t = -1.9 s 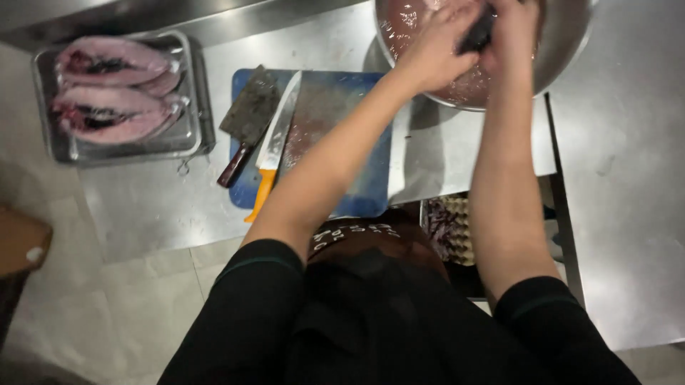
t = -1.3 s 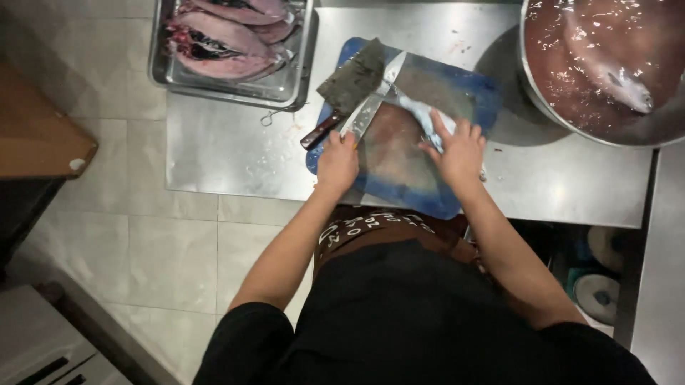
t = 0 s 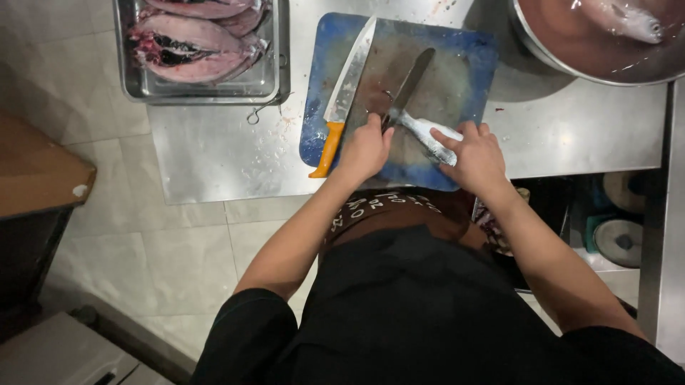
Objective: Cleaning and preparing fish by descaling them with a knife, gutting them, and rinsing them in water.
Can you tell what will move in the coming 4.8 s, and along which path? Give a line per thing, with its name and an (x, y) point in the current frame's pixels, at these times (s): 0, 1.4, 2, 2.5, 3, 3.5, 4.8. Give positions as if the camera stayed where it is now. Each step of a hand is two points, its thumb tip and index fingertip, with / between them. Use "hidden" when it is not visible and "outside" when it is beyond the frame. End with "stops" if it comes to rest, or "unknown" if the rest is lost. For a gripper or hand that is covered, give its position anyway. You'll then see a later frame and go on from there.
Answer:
small silver fish: (433, 138) (460, 127) (464, 129) (464, 129) (461, 125) (423, 102) (415, 95)
long knife with yellow handle: (344, 96) (344, 96) (344, 96) (344, 96) (345, 92) (376, 90) (400, 91)
cleaver with dark wooden handle: (407, 91) (401, 92) (314, 55) (322, 55) (313, 62) stops
small fish tail piece: hidden (382, 95) (380, 113) (547, 178) hidden hidden hidden
left hand: (390, 131)/(375, 126) (386, 132)/(372, 133) (318, 101)/(305, 90) (325, 97)/(314, 80) (346, 130)/(330, 109) (368, 129)/(361, 110) (398, 106)/(393, 112)
right hand: (444, 167)/(436, 136) (452, 154)/(465, 116) (387, 129)/(390, 122) (541, 191)/(548, 188) (478, 159)/(488, 141) (414, 106)/(443, 79) (412, 96)/(429, 62)

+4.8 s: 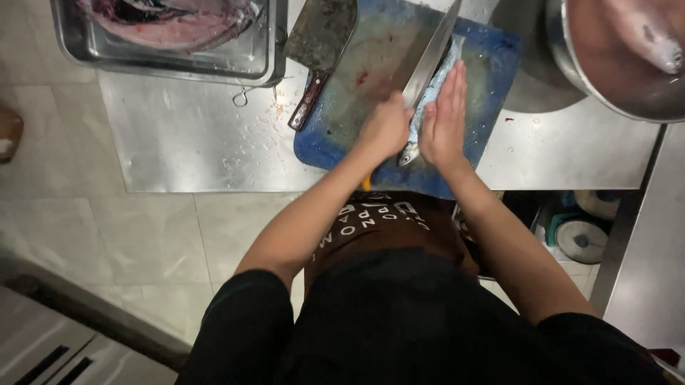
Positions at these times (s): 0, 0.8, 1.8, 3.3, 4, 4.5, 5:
long knife with yellow handle: (413, 91) (414, 92) (405, 123) (410, 107) (422, 80) (411, 101) (408, 108)
left hand: (411, 110)/(403, 114) (412, 108)/(403, 111) (398, 148)/(390, 148) (404, 126)/(397, 132) (422, 93)/(417, 92) (405, 116)/(397, 127) (402, 125)/(393, 133)
right hand: (432, 104)/(455, 67) (431, 102)/(452, 65) (429, 104)/(445, 69) (427, 91)/(443, 53) (432, 91)/(447, 55) (431, 90)/(451, 53) (432, 87)/(455, 49)

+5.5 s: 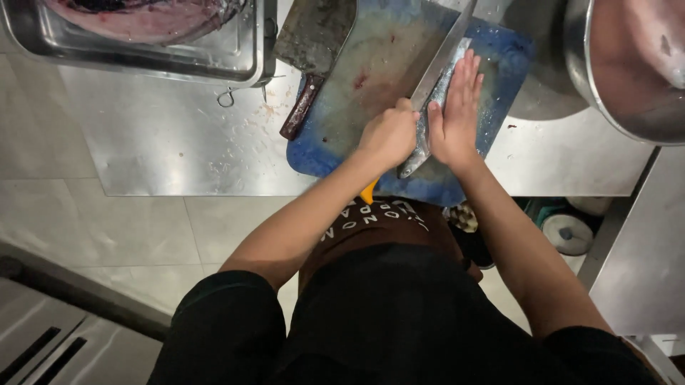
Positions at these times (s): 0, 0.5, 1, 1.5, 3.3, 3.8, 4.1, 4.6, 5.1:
small silver fish: (432, 110) (435, 110) (429, 117) (421, 113) (414, 154) (417, 144) (418, 138) (421, 127) (423, 122)
long knife with yellow handle: (421, 96) (428, 81) (420, 89) (386, 135) (400, 177) (368, 217) (350, 223) (361, 217) (369, 197)
left hand: (413, 115)/(406, 121) (425, 93)/(417, 99) (412, 102)/(408, 106) (381, 143)/(373, 150) (399, 192)/(393, 190) (360, 237)/(357, 229) (342, 240)/(347, 227) (334, 247)/(355, 207) (320, 231)/(356, 179)
right hand: (436, 101)/(463, 61) (437, 101)/(462, 60) (437, 104)/(462, 61) (427, 114)/(453, 77) (413, 142)/(419, 131) unknown

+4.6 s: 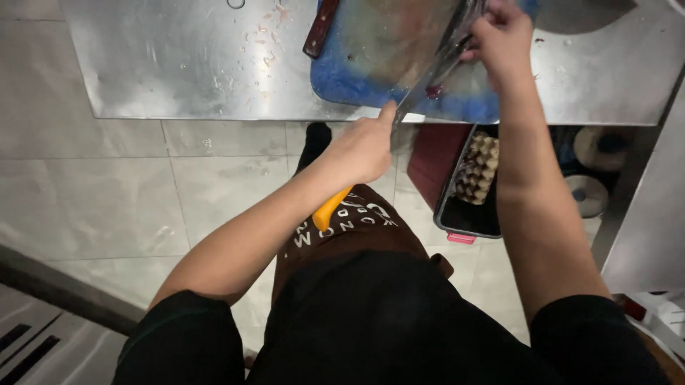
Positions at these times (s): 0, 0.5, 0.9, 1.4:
small silver fish: (455, 34) (456, 30) (450, 35) (438, 57)
long knife with yellow handle: (398, 115) (411, 83) (413, 74) (413, 99)
left hand: (367, 150)/(390, 108) (355, 122)/(393, 69) (381, 100)/(375, 108) (381, 132)/(401, 99)
right hand: (474, 25)/(477, 24) (463, 23)/(477, 4) (461, 28)/(476, 2) (459, 36)/(458, 44)

